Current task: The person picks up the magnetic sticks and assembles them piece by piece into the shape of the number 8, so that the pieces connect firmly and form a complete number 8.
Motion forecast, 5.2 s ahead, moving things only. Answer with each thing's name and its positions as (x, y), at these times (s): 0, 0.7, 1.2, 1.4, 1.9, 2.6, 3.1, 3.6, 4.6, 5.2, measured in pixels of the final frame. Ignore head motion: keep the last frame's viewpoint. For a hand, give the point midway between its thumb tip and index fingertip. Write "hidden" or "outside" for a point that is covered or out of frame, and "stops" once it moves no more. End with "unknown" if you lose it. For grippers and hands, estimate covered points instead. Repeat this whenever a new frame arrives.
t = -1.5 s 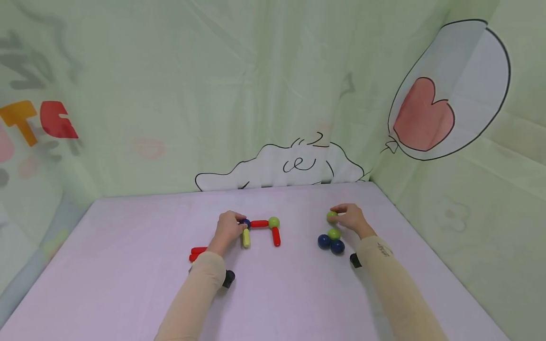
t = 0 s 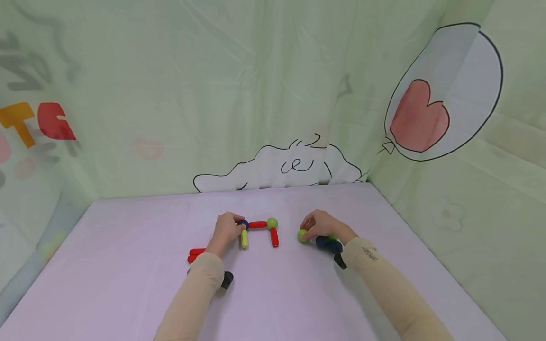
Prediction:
green magnetic ball: (303, 236) (285, 252) (273, 257) (268, 258) (258, 256) (247, 252) stops
right hand: (314, 232) (298, 250) (285, 256) (280, 257) (271, 255) (261, 252) (259, 252) (258, 252) (281, 222) (283, 221)

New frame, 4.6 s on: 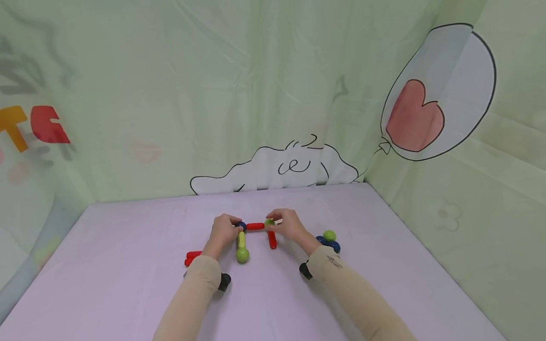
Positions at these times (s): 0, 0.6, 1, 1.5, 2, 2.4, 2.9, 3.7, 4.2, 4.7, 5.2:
red magnetic stick: (194, 254) (194, 254) (194, 254) (194, 254) (194, 254) (194, 254) (194, 254) (199, 255) (198, 250) (216, 247) (246, 242)
left hand: (255, 225) (255, 225) (255, 224) (256, 225) (255, 225) (241, 220) (216, 238) (206, 254) (206, 251) (224, 249) (255, 244)

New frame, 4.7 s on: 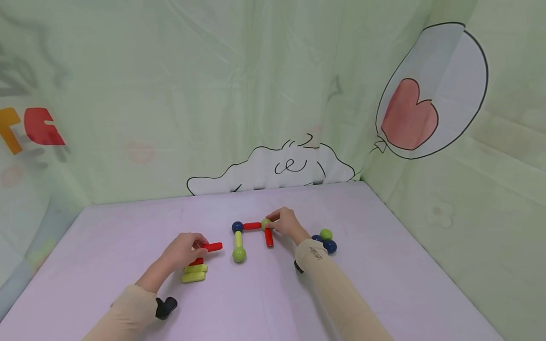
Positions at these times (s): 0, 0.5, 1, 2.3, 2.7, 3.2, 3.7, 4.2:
red magnetic stick: (212, 247) (242, 242) (256, 251) stops
left hand: (221, 249) (252, 243) (265, 252) (259, 251) stops
right hand: (278, 221) (278, 221) (278, 221) (278, 221) (278, 221) (278, 220) (278, 219) (289, 217)

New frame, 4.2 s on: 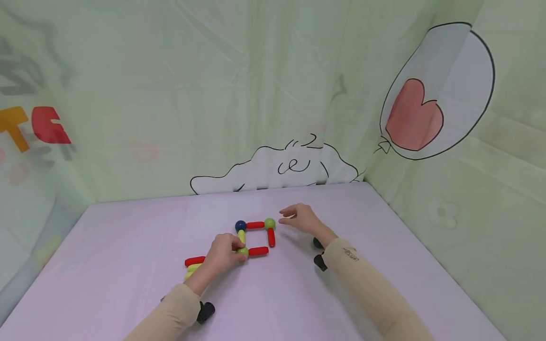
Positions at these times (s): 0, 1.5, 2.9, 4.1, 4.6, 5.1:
green magnetic ball: hidden (329, 234) (321, 225) (282, 242) (278, 249) (275, 250)
right hand: (292, 217) (342, 229) (334, 223) (294, 240) (291, 245) (286, 247)

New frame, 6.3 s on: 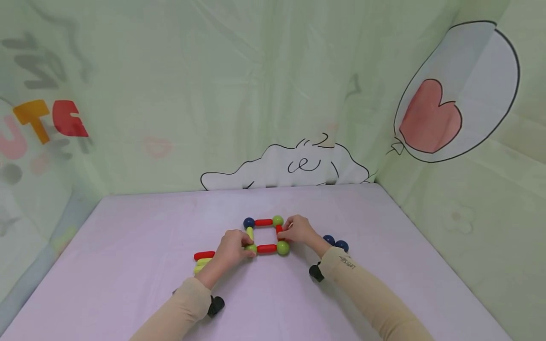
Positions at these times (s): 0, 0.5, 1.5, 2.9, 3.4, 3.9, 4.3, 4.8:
green magnetic ball: (252, 250) (252, 249) (251, 239) stops
red magnetic stick: (267, 249) (267, 249) (266, 238) stops
green magnetic ball: (283, 248) (282, 249) (281, 238) stops
red magnetic stick: (204, 256) (204, 256) (204, 256) (204, 256) (204, 256) (209, 255) (211, 252) (226, 246)
left hand: (269, 248) (269, 248) (268, 238) (243, 240) (218, 254) (217, 254) (221, 251) (237, 245)

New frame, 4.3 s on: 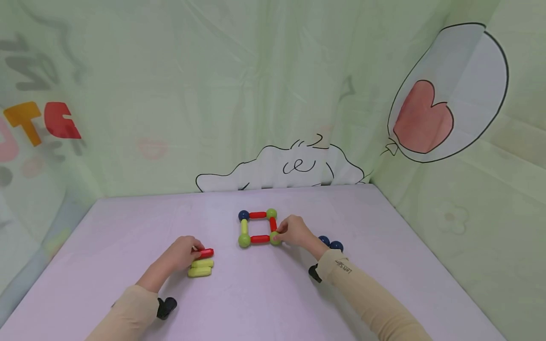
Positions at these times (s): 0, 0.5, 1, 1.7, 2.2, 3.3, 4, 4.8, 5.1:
red magnetic stick: (204, 254) (219, 248) (233, 250) (241, 254) (244, 255) stops
left hand: (216, 253) (231, 246) (245, 250) (255, 253) (257, 254) (258, 254) (259, 254) (227, 249) (217, 260)

